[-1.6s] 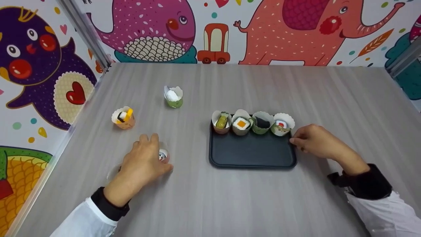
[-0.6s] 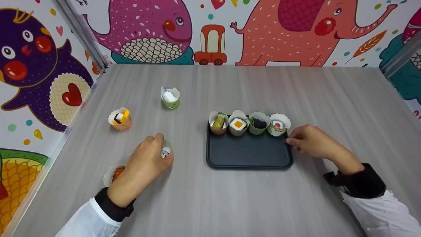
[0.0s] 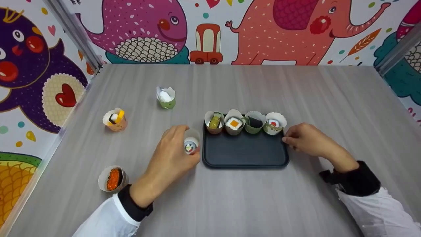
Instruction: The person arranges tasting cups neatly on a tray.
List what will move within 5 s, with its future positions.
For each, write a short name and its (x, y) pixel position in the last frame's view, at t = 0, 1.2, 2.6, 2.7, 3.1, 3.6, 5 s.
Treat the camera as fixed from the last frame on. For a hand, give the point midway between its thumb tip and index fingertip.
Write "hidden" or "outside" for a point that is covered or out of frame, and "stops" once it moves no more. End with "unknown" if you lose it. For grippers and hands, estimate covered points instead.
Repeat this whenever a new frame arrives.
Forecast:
pink paper cup with small sushi roll: (191, 143) (274, 145) (282, 151) stops
left hand: (192, 144) (272, 150) (279, 151) (278, 151) (253, 155) (209, 165) (117, 182)

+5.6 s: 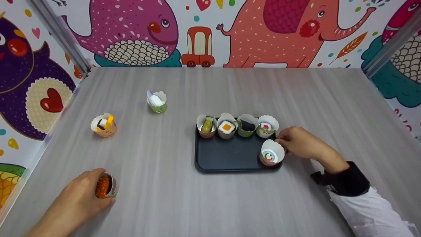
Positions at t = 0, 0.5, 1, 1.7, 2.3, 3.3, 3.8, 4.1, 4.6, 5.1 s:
paper cup with orange roe sushi: (106, 186) (116, 180) (140, 165) (193, 141) (241, 145) (253, 151) (249, 152) stops
left hand: (108, 190) (118, 184) (144, 170) (196, 146) (239, 152) (251, 156) (251, 150) (231, 141) (192, 116) (168, 98)

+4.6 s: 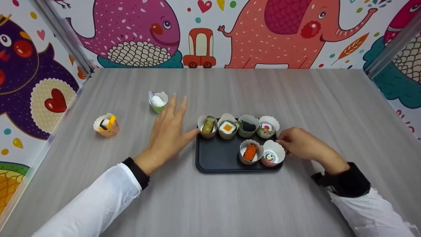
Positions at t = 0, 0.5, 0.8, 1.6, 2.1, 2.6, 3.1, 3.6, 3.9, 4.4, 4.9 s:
green paper cup with white sushi: (159, 101) (159, 101) (159, 101) (161, 100) (161, 99) (167, 103) (177, 109) (191, 122) (206, 134) (228, 147) (231, 153)
left hand: (193, 116) (169, 98) (159, 95) (159, 103) (158, 104) (166, 107) (177, 114) (192, 126) (207, 139) (227, 153) (230, 156)

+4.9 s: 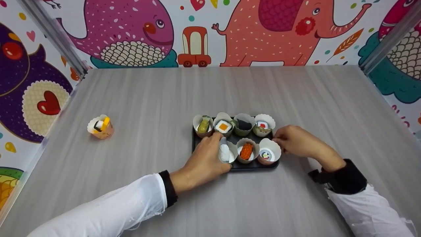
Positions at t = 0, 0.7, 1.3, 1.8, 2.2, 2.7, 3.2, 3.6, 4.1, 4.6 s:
orange paper cup with yellow egg sushi: (101, 127) (101, 127) (101, 127) (101, 127) (101, 127) (101, 127) (101, 126) (102, 125) (102, 123) (118, 125)
left hand: (226, 156) (224, 151) (182, 132) (135, 122) (107, 121) (104, 126) (107, 130) (108, 130) (109, 128) (127, 129)

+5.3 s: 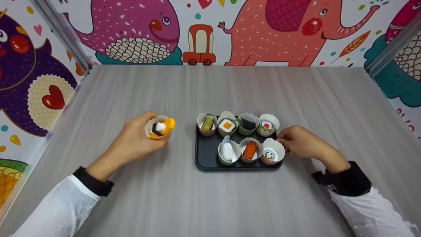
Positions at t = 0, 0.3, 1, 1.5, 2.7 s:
orange paper cup with yellow egg sushi: (160, 128) (174, 131) (197, 137) (208, 144) (211, 151)
left hand: (165, 134) (179, 137) (201, 143) (210, 150) (213, 158)

